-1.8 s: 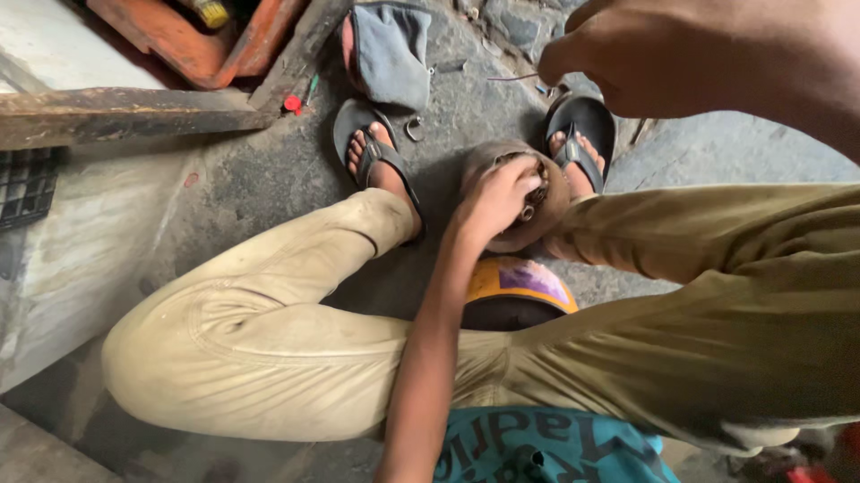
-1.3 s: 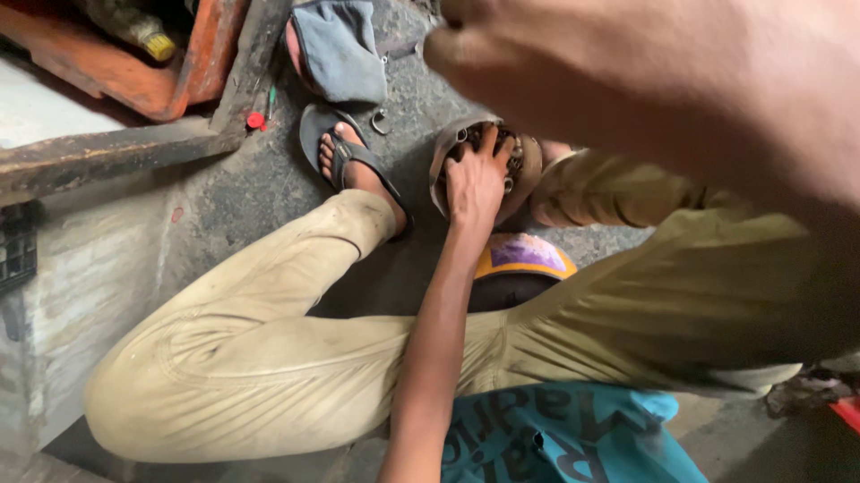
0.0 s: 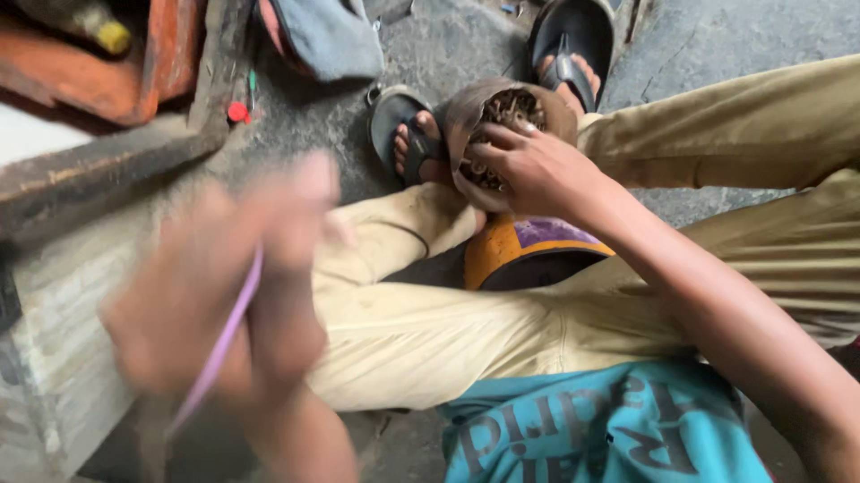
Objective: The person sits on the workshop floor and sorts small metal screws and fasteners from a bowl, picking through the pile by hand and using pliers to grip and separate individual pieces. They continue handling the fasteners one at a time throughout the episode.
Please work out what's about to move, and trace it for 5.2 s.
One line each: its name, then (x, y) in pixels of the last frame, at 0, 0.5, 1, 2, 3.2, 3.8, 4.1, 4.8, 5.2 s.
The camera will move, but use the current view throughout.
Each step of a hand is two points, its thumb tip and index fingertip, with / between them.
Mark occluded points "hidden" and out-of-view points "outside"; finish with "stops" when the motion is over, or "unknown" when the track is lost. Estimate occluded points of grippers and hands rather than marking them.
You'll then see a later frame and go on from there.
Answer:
thin purple wire: (231, 329) (361, 125) (363, 130) (365, 102) (375, 125) (386, 124) (391, 127) (408, 117) (413, 119)
left hand: (302, 188)/(312, 166) (405, 113)/(407, 81) (414, 116)/(421, 81) (425, 95)/(416, 76) (431, 118)/(420, 97) (441, 113)/(425, 97) (440, 110)/(428, 102) (437, 100)/(433, 114) (445, 102)/(439, 112)
right hand: (486, 189)/(473, 153) (530, 152)/(517, 137) (538, 150)/(535, 151) (504, 190)/(525, 160) (531, 140)/(503, 125) (525, 106)/(522, 107) (536, 102)/(536, 100) (505, 109)/(502, 94) (518, 114)/(516, 98)

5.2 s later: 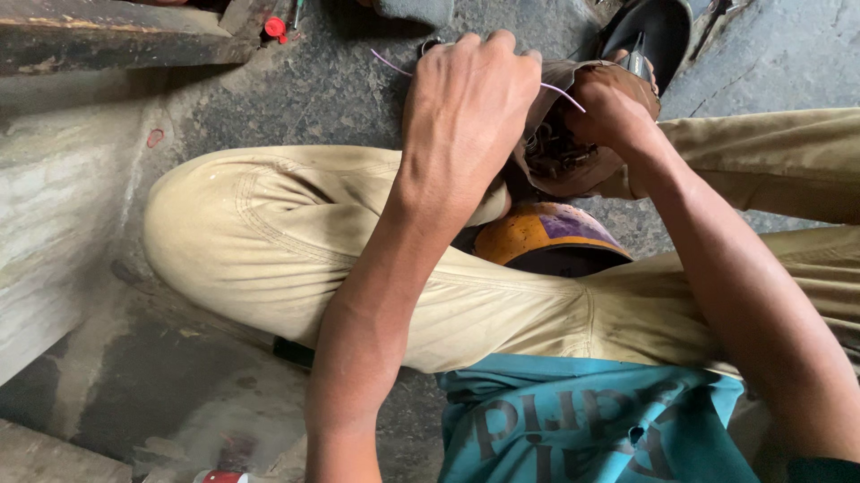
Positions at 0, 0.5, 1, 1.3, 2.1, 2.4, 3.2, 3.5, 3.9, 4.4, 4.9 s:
thin purple wire: (476, 81) (476, 82) (472, 78) (468, 77) (466, 75) (452, 66) stops
left hand: (516, 69)/(503, 80) (528, 73)/(512, 75) (513, 67)/(502, 80) (515, 72)/(500, 82) (522, 73)/(504, 80) (504, 67)/(485, 72) (489, 60)/(476, 70) (495, 59)/(484, 69) (500, 60)/(481, 65) (497, 57)/(490, 64) (498, 59)/(490, 66)
right hand: (558, 110)/(559, 93) (534, 95)/(558, 92) (568, 142)/(559, 135) (579, 135)/(571, 129) (549, 133)/(557, 122) (543, 168)/(548, 134) (548, 131)/(534, 123) (587, 156)/(572, 140) (523, 120)/(529, 114) (557, 111)/(545, 97) (537, 111)/(540, 104)

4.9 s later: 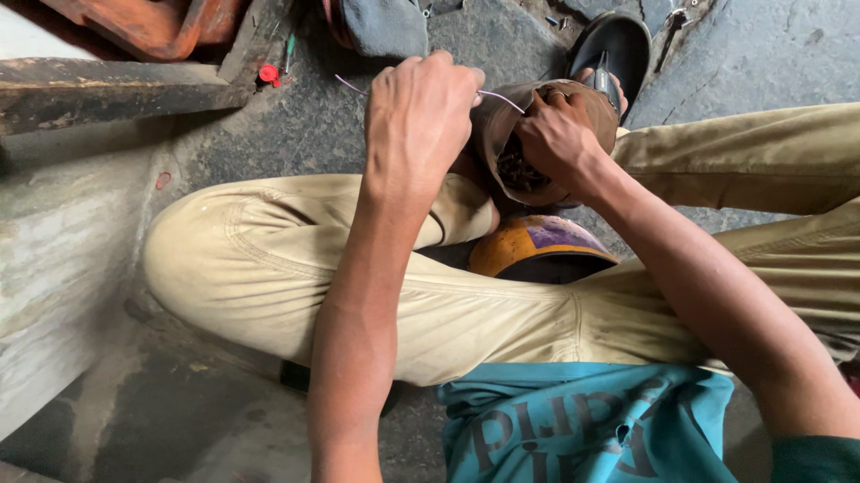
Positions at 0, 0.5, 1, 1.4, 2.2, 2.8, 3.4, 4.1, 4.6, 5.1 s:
thin purple wire: (429, 94) (431, 104) (435, 105) (445, 104) (437, 106) (442, 109) (434, 107) (432, 109) (435, 109) (424, 111)
left hand: (471, 85)/(465, 91) (468, 87)/(460, 106) (476, 91)/(468, 106) (480, 93)/(474, 105) (476, 96)/(467, 111) (486, 103)/(476, 109) (476, 99)/(473, 112) (473, 99)/(471, 113) (480, 99)/(478, 109) (465, 108)/(463, 113)
right hand: (519, 129)/(521, 123) (518, 126)/(522, 124) (518, 116)/(519, 108) (524, 190)/(531, 139) (517, 139)/(508, 118) (565, 139)/(556, 136) (559, 146)/(519, 134) (519, 128)/(520, 125) (528, 136)/(529, 124) (535, 165)/(529, 168)

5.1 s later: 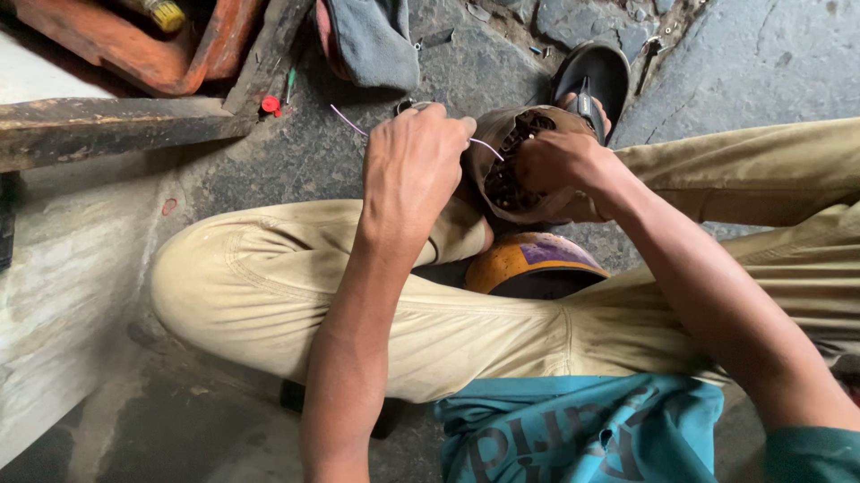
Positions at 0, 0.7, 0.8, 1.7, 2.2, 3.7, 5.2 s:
right hand: (527, 184)/(522, 187) (500, 172)/(508, 172) (508, 183)/(513, 179) (511, 171)/(511, 166) (501, 197)/(501, 193) (503, 173)/(490, 148) (523, 163)/(504, 151)

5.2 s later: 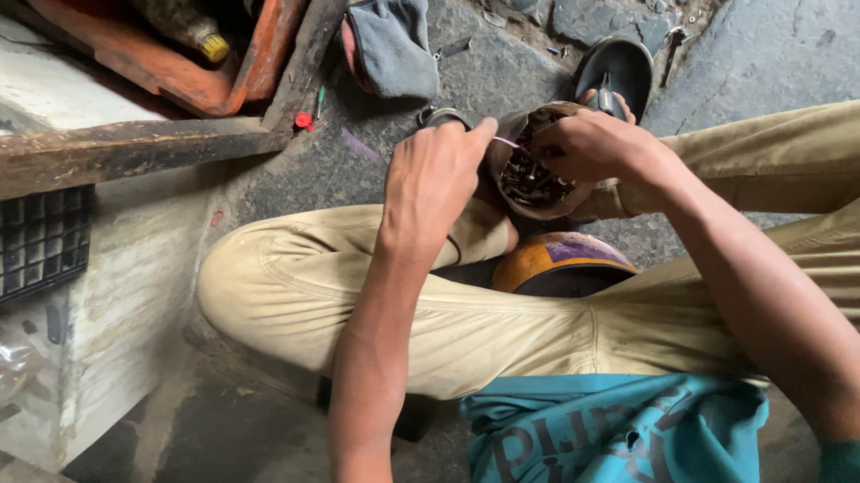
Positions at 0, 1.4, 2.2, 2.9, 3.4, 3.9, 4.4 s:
thin purple wire: (433, 145) (431, 156) (426, 159) (447, 122) (450, 104) (479, 85) (459, 94)
left hand: (467, 138)/(478, 134) (483, 152)/(486, 159) (479, 150)/(482, 155) (497, 121)/(515, 75) (518, 57)/(500, 84) (545, 48)/(521, 65) (495, 69)/(510, 1)
right hand: (547, 163)/(527, 152) (568, 178)/(568, 140) (546, 169)/(530, 161) (511, 190)/(526, 180) (518, 155)/(520, 138) (532, 135)/(536, 124) (529, 151)/(530, 134)

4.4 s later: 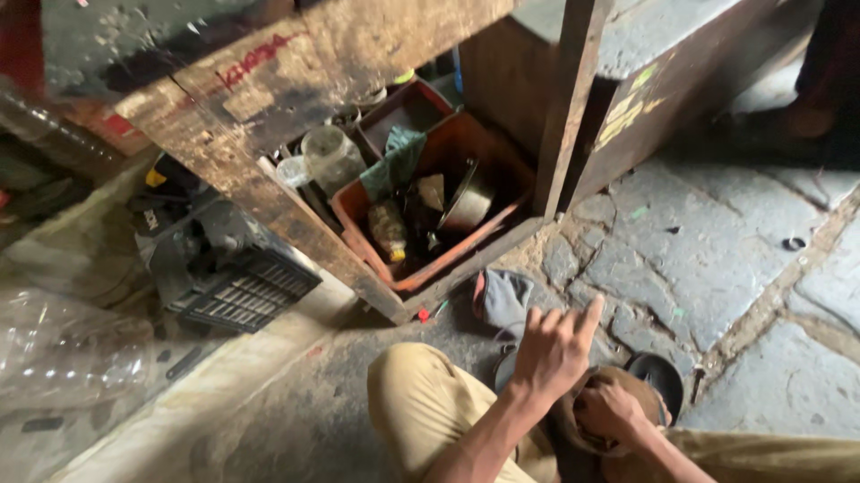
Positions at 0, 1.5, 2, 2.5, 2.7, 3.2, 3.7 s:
thin purple wire: (548, 335) hidden (628, 417) (539, 330) (512, 312) (500, 293) (517, 289)
left hand: (576, 330)/(595, 298) outside outside/(756, 470) (585, 344)/(593, 337) (577, 309)/(589, 294) (549, 272)/(561, 259) (549, 284)/(564, 270)
right hand: (574, 415)/(576, 401) (585, 432)/(587, 429) (566, 421)/(564, 412) (573, 437)/(565, 420) (650, 418)/(604, 385) (715, 53)/(733, 24) (628, 417)/(623, 414)

